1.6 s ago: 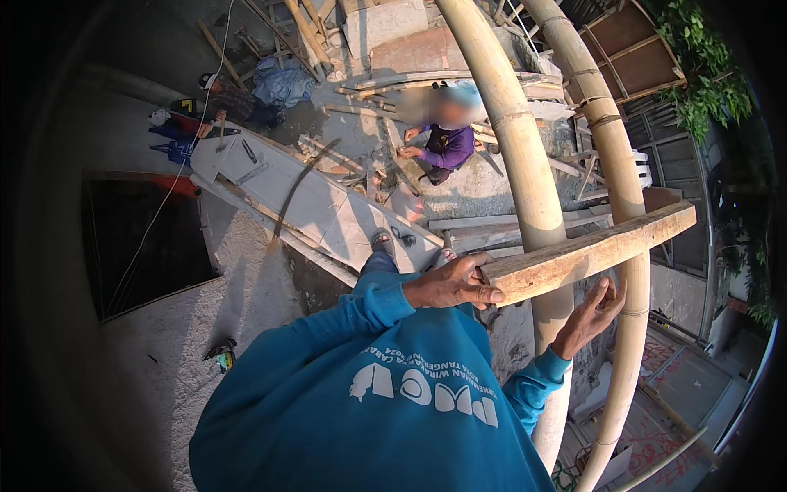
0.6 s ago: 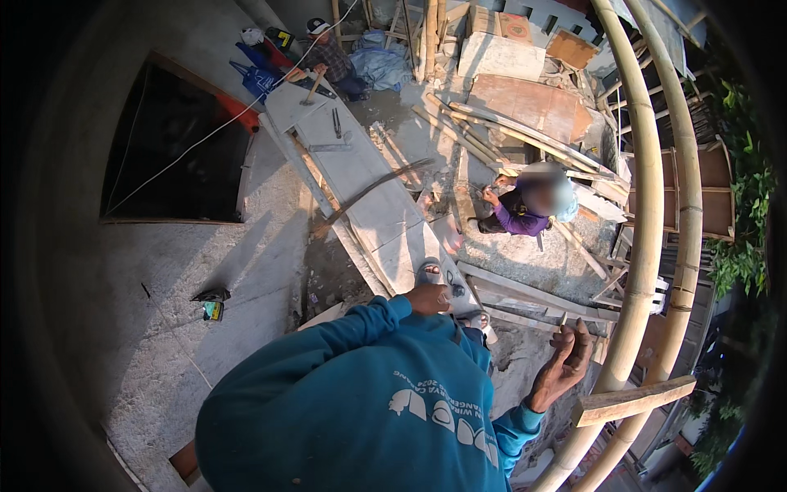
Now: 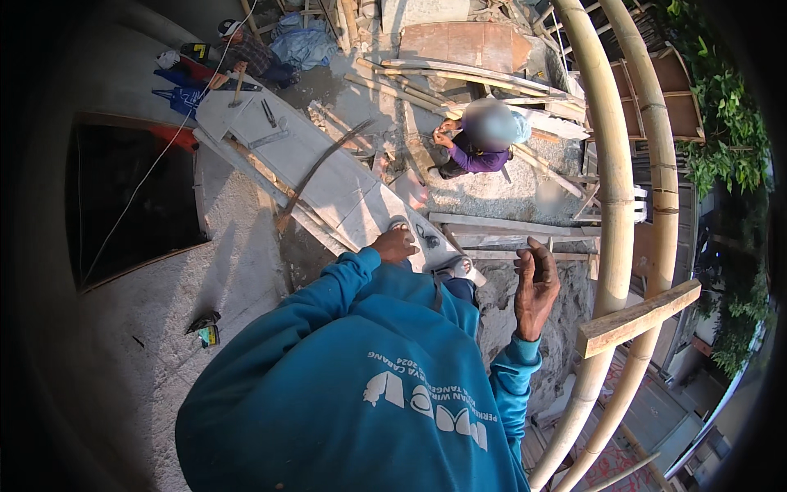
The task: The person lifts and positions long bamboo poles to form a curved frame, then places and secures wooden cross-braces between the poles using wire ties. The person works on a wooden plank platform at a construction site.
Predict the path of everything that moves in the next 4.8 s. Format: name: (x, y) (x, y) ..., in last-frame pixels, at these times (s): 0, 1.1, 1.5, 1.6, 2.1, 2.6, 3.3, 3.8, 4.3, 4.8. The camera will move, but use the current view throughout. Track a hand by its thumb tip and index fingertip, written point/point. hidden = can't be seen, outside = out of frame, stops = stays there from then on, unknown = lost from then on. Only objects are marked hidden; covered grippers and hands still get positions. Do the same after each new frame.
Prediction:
bundle of thin tie wires: hidden hidden hidden hidden hidden hidden (435, 196) (444, 205) (506, 172) (555, 129)
left hand: (417, 254)/(412, 243) (385, 261)/(380, 257) (382, 256)/(379, 256) (382, 254)/(380, 256) (387, 267)/(380, 261) (384, 298)/(373, 284) (373, 306)/(363, 294) (413, 245)/(415, 219) (488, 150)/(505, 141) (595, 151)/(587, 136)
right hand: (527, 253)/(529, 243) (450, 216)/(449, 215) (444, 216)/(445, 216) (446, 217)/(447, 218) (454, 241)/(453, 242) (446, 208)/(447, 212) (435, 211)/(442, 212) (443, 227)/(437, 229) (505, 202)/(510, 191) (550, 212)/(552, 198)

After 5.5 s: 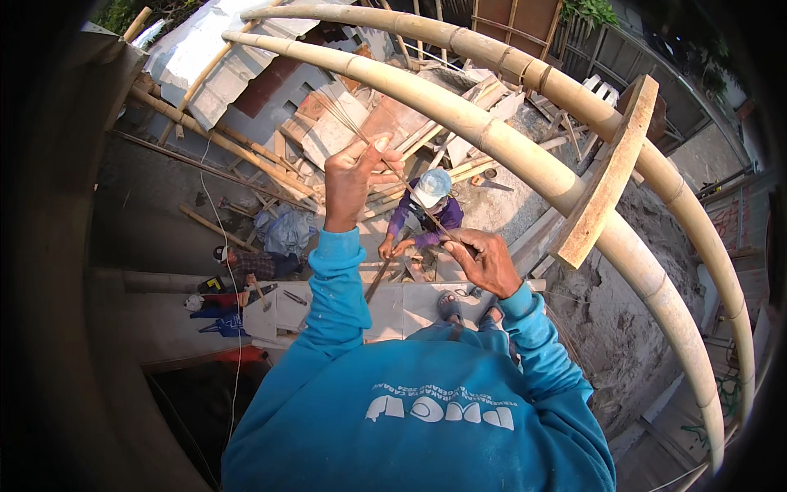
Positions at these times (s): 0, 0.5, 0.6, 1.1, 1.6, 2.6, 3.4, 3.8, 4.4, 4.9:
short wooden cross-brace: (615, 170) (615, 170) (615, 170) (615, 170) (615, 170) (613, 167) (363, 237) (467, 228) (586, 185) (601, 189)
bundle of thin tie wires: (407, 186) (457, 202) (465, 203) (548, 199) (603, 211) (676, 241) (654, 201) (671, 214) (665, 234) hidden
left hand: (386, 142)/(390, 137) (418, 164)/(432, 149) (425, 168)/(438, 147) (500, 200)/(512, 154) (546, 301)/(553, 289) (577, 249)/(572, 232) (366, 342)/(363, 329) (441, 302)/(443, 292) (524, 281)/(524, 263) (556, 271)/(549, 258)
right hand: (454, 242)/(451, 237) (505, 254)/(503, 244) (511, 258)/(509, 245) (563, 261)/(557, 245) (590, 247)/(586, 221) (670, 258)/(664, 249) (652, 243)/(655, 222) (680, 226)/(677, 215) (676, 247)/(664, 234) (605, 205)/(590, 222)

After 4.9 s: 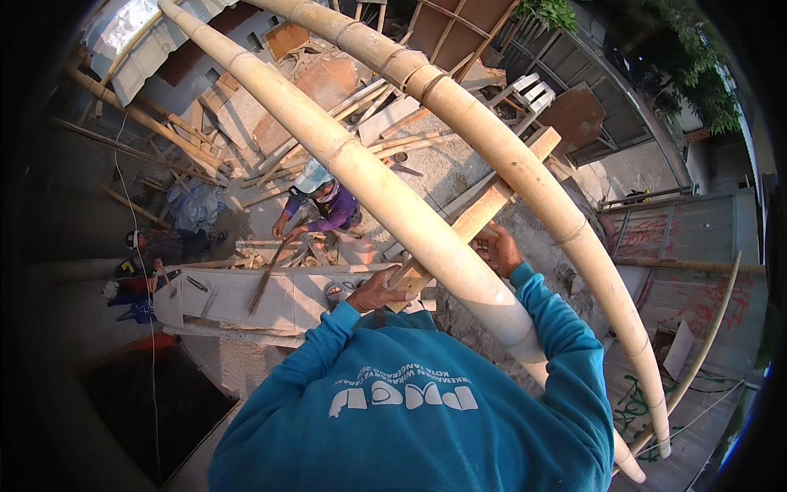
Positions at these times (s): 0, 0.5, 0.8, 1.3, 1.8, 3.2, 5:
short wooden cross-brace: (478, 213) (491, 210) (494, 212) (497, 209) (496, 210) (510, 206) (504, 212)
bundle of thin tie wires: hidden hidden hidden hidden hidden (430, 221) (402, 210)
left hand: (413, 295)/(414, 275) (435, 291)/(433, 264) (437, 291)/(438, 262) (434, 292)/(428, 265) (419, 210)/(424, 191) (434, 195)/(435, 205) (426, 212)/(403, 162)
right hand: (488, 223)/(469, 239) (473, 230)/(456, 236) (468, 238)/(447, 246) (458, 242)/(450, 245) stops

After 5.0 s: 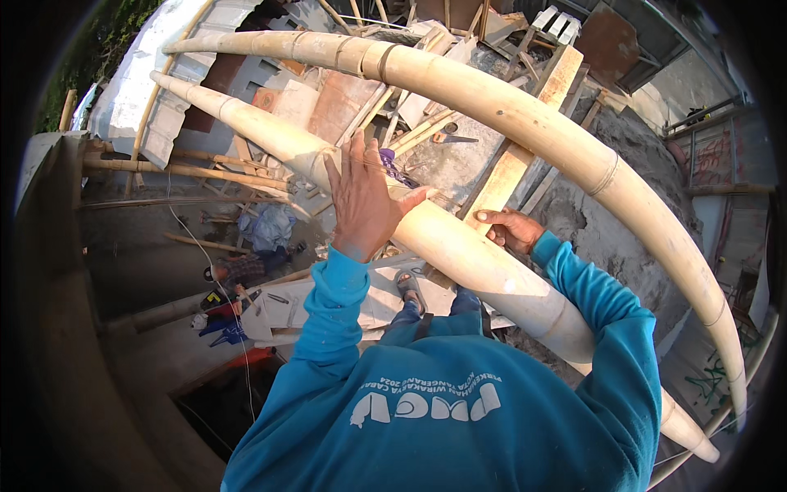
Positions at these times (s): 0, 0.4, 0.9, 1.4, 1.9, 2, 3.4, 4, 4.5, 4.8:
bundle of thin tie wires: (412, 194) (399, 186) (446, 167) hidden hidden hidden hidden hidden (503, 231) (507, 217)
left hand: (420, 194)/(380, 151) (419, 218)/(393, 188) (472, 187)/(460, 191) (519, 182)/(473, 173) (508, 196)/(470, 189) (505, 202)/(467, 193) (512, 192)/(479, 180) (501, 185)/(475, 171) (499, 190)/(476, 177) (498, 183)/(483, 185)
right hand: (479, 215)/(479, 224) (479, 212)/(477, 219) (476, 212)/(472, 217) (474, 211)/(471, 220) (470, 216)/(466, 227) (472, 222)/(465, 228) (472, 227)/(460, 222) (478, 247)/(460, 236) (534, 233)/(530, 232) (530, 220)/(536, 225)

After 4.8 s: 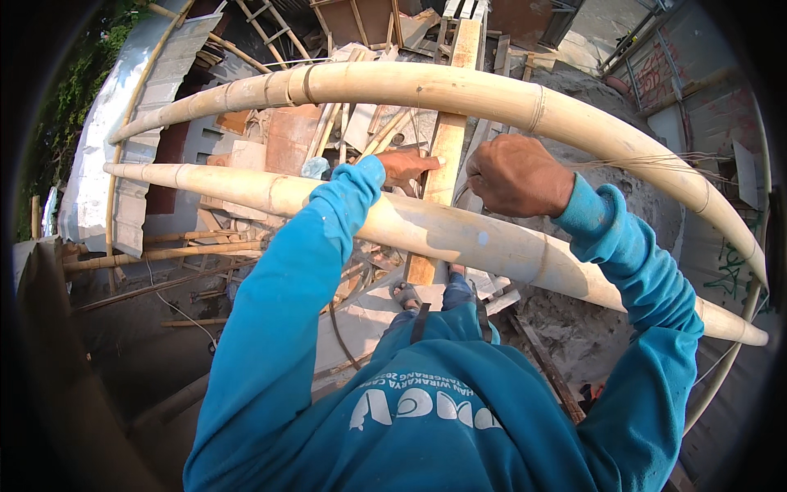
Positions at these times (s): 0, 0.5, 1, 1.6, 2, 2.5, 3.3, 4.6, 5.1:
bundle of thin tie wires: (465, 188) (414, 209) (397, 202) (408, 212) (422, 214) (436, 220) (437, 224) (437, 215) (434, 213)
left hand: (447, 161)/(435, 172) (448, 150)/(436, 153) (445, 151)/(430, 155) (458, 156)/(439, 157) (452, 159)/(433, 154) (449, 183)/(439, 181) (453, 207)/(456, 202) (433, 207)/(435, 189) (452, 236)/(442, 192)
right hand: (483, 176)/(492, 180) (389, 260)/(400, 230) (388, 260)/(389, 249) (434, 235)/(437, 224) (465, 290)/(479, 281) (449, 232)/(438, 191) (429, 210)/(426, 171) (436, 182)/(447, 184) (426, 193)/(437, 191)

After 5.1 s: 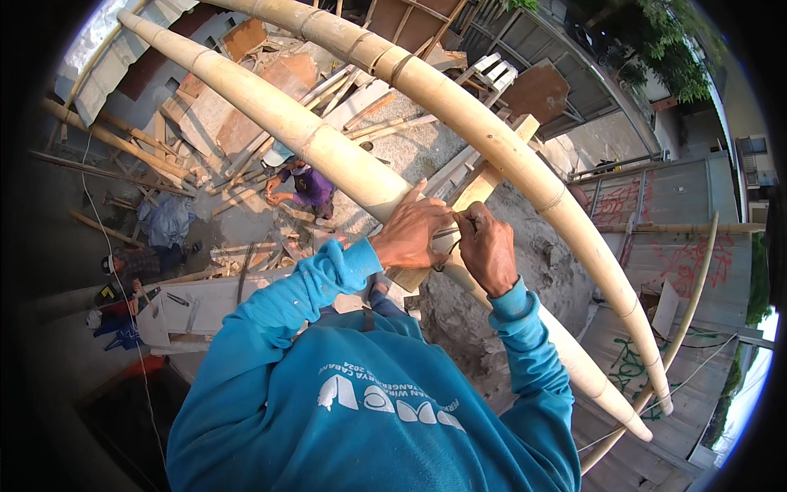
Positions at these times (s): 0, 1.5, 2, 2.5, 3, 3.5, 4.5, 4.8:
bundle of thin tie wires: (448, 234) (468, 234) (472, 229) (464, 232) (485, 228) (470, 251) stops
left hand: (446, 258)/(457, 220) (465, 264)/(465, 218) (464, 262)/(468, 222) (460, 262)/(461, 223) (472, 274)/(477, 226) (468, 264)/(475, 227) stops
right hand: (459, 216)/(466, 219) (487, 212)/(487, 207) (483, 216)/(486, 216) (460, 222)/(487, 220) (563, 217)/(556, 213) (456, 234)/(478, 246) (479, 240)/(478, 233) (487, 247)/(470, 234)

